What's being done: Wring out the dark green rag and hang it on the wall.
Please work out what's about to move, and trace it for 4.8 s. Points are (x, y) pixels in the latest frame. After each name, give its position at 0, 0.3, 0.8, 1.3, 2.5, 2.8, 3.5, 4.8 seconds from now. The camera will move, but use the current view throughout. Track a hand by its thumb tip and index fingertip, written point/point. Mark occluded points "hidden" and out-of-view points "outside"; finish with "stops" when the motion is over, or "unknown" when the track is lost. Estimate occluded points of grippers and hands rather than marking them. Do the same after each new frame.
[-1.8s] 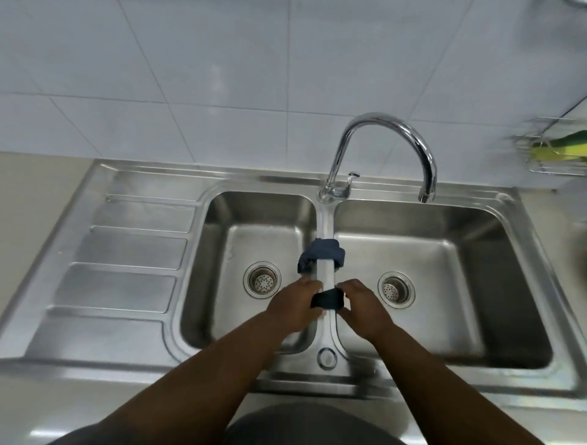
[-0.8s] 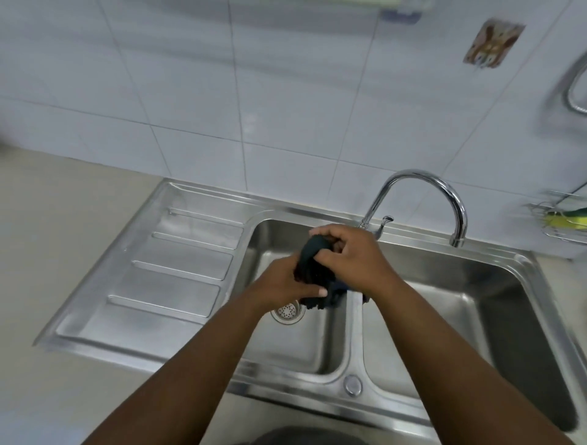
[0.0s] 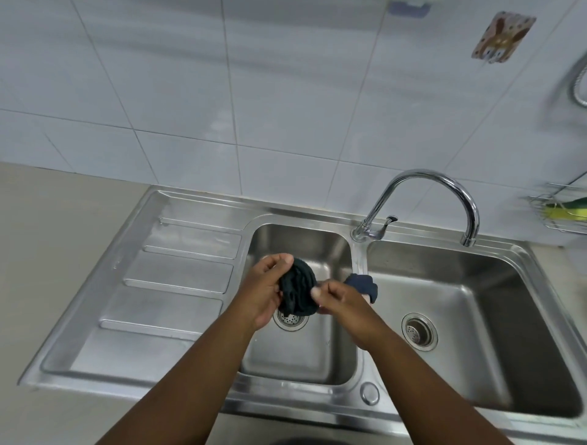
dark green rag: (297, 288) (312, 290) (322, 311) (304, 320) (303, 326) (299, 328) (308, 329) (312, 308)
left hand: (294, 259)/(296, 259) (306, 268)/(307, 264) (299, 311)/(324, 282) (293, 324)/(288, 316) (292, 324)/(286, 320) (301, 345)/(294, 340) (293, 323)/(290, 321) (312, 327)/(307, 299)
right hand: (308, 290)/(308, 297) (318, 277)/(297, 278) (316, 297)/(308, 303) (300, 334)/(300, 323) (302, 338)/(304, 329) (310, 335)/(302, 322) (298, 344)/(299, 342) (312, 319)/(313, 300)

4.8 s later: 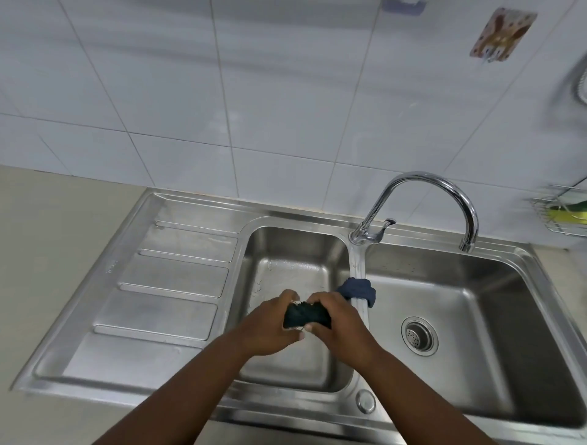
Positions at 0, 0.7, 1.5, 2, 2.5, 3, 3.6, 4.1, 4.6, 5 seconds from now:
dark green rag: (305, 315) (310, 308) (367, 304) (323, 297) (337, 305) (303, 310) (300, 226) (308, 270) (299, 337) (300, 205)
left hand: (306, 333)/(302, 305) (251, 302)/(259, 295) (344, 298)/(344, 260) (325, 260)/(335, 271) (315, 301)/(302, 299) (256, 285)/(262, 280) (236, 249)/(245, 243) (220, 219)/(227, 214) (230, 271)/(237, 268) (182, 173)/(191, 161)
right hand: (307, 326)/(307, 306) (381, 275)/(373, 277) (347, 243)/(347, 253) (375, 224)/(375, 245) (380, 220)/(403, 251) (382, 309)/(372, 294) (391, 273)/(378, 277) (419, 237)/(414, 231) (394, 291)/(390, 295) (480, 204)/(478, 185)

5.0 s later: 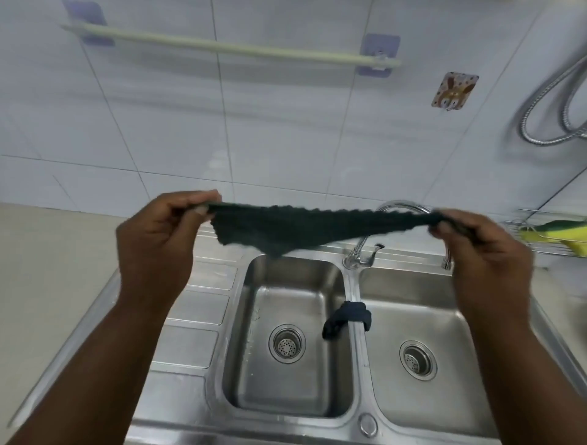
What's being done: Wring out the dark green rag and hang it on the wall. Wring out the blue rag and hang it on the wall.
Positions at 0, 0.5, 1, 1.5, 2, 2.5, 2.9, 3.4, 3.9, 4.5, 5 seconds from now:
dark green rag: (298, 228) (296, 342) (249, 187) (220, 75) (211, 120) (216, 115) (221, 111) (203, 109) (198, 105) (165, 84) (165, 84)
left hand: (201, 205)/(208, 195) (217, 282)/(223, 283) (119, 104)/(132, 105) outside (108, 5)/(98, 3) (129, 21)/(131, 34) (126, 30)/(127, 29) (118, 60)/(104, 23) (147, 64)/(122, 24) (321, 288)/(313, 275) (354, 326)/(350, 315)
right hand: (444, 224)/(440, 208) (378, 296)/(378, 304) (340, 126)/(332, 124) (246, 13)/outside (250, 36)/(255, 34) (238, 22)/(252, 19) (246, 44)/(251, 31) (241, 65)/(241, 57) (255, 67)/(253, 40) (371, 299)/(368, 294) (369, 323)/(363, 318)

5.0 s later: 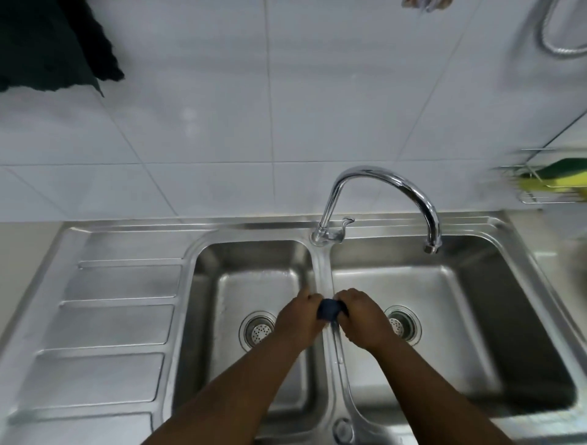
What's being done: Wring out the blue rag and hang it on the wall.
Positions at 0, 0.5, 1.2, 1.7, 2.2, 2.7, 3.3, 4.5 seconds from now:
blue rag: (330, 309) (292, 291) (239, 303) (245, 326) (262, 370) (258, 369) (264, 357) (262, 348)
left hand: (325, 319)/(321, 305) (285, 287)/(285, 261) (207, 296)/(201, 264) (265, 376)/(273, 318) (256, 347)/(254, 345) (254, 391)/(253, 383) (256, 341)/(260, 323) (248, 355)/(254, 324)
right hand: (342, 315)/(335, 308) (308, 289)/(300, 282) (263, 318)/(259, 293) (263, 321)/(249, 302) (242, 399)/(240, 391) (261, 383)/(270, 367) (246, 379)/(256, 380) (256, 383)/(267, 377)

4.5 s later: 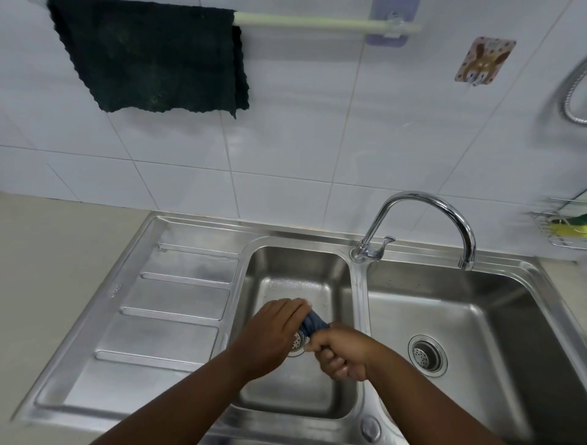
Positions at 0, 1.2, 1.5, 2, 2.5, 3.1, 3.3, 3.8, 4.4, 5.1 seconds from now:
blue rag: (314, 325) (301, 345) (305, 339) (311, 315) (303, 317) (342, 303) (351, 313) (348, 300) (339, 313) (326, 231)
left hand: (299, 332)/(307, 307) (308, 373)/(300, 363) (310, 352)/(300, 338) (293, 298)/(301, 293) (252, 282)/(259, 286) (260, 280)/(249, 258) (345, 315)/(345, 295) (351, 311)/(349, 302) (308, 302)/(305, 303) (226, 197)/(232, 183)
right hand: (308, 351)/(317, 348) (321, 357)/(321, 350) (309, 352)/(314, 336) (312, 314)/(306, 300) (356, 292)/(350, 294) (369, 264)/(366, 263) (339, 260)/(331, 262) (339, 267)/(345, 268) (380, 246)/(379, 248) (463, 185)/(455, 177)

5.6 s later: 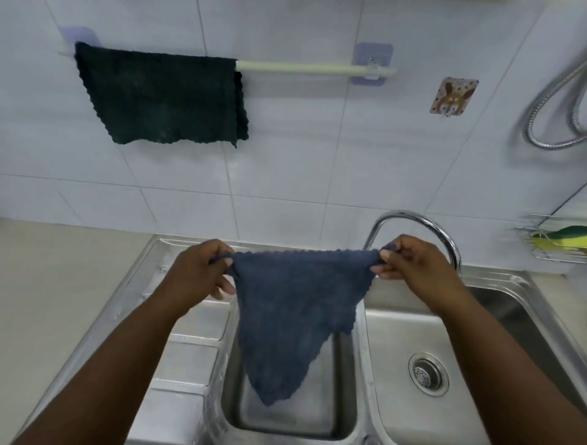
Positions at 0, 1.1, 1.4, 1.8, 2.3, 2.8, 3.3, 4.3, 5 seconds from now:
blue rag: (295, 310) (305, 308) (297, 358) (303, 226) (281, 98) (277, 87) (275, 106) (283, 102) (286, 102)
left hand: (229, 256)/(235, 260) (237, 309)/(246, 312) (229, 286)/(232, 287) (214, 216)/(217, 212) (177, 6)/(182, 8) (212, 41)/(210, 9) (211, 47)/(203, 66) (222, 64)/(214, 60) (227, 98)/(215, 56)
right hand: (384, 254)/(385, 261) (378, 323)/(380, 330) (380, 298)/(383, 307) (400, 207)/(394, 211) (392, 28)/(393, 20) (345, 102)/(346, 53) (344, 61)/(349, 67) (350, 66)/(346, 61) (359, 78)/(356, 73)

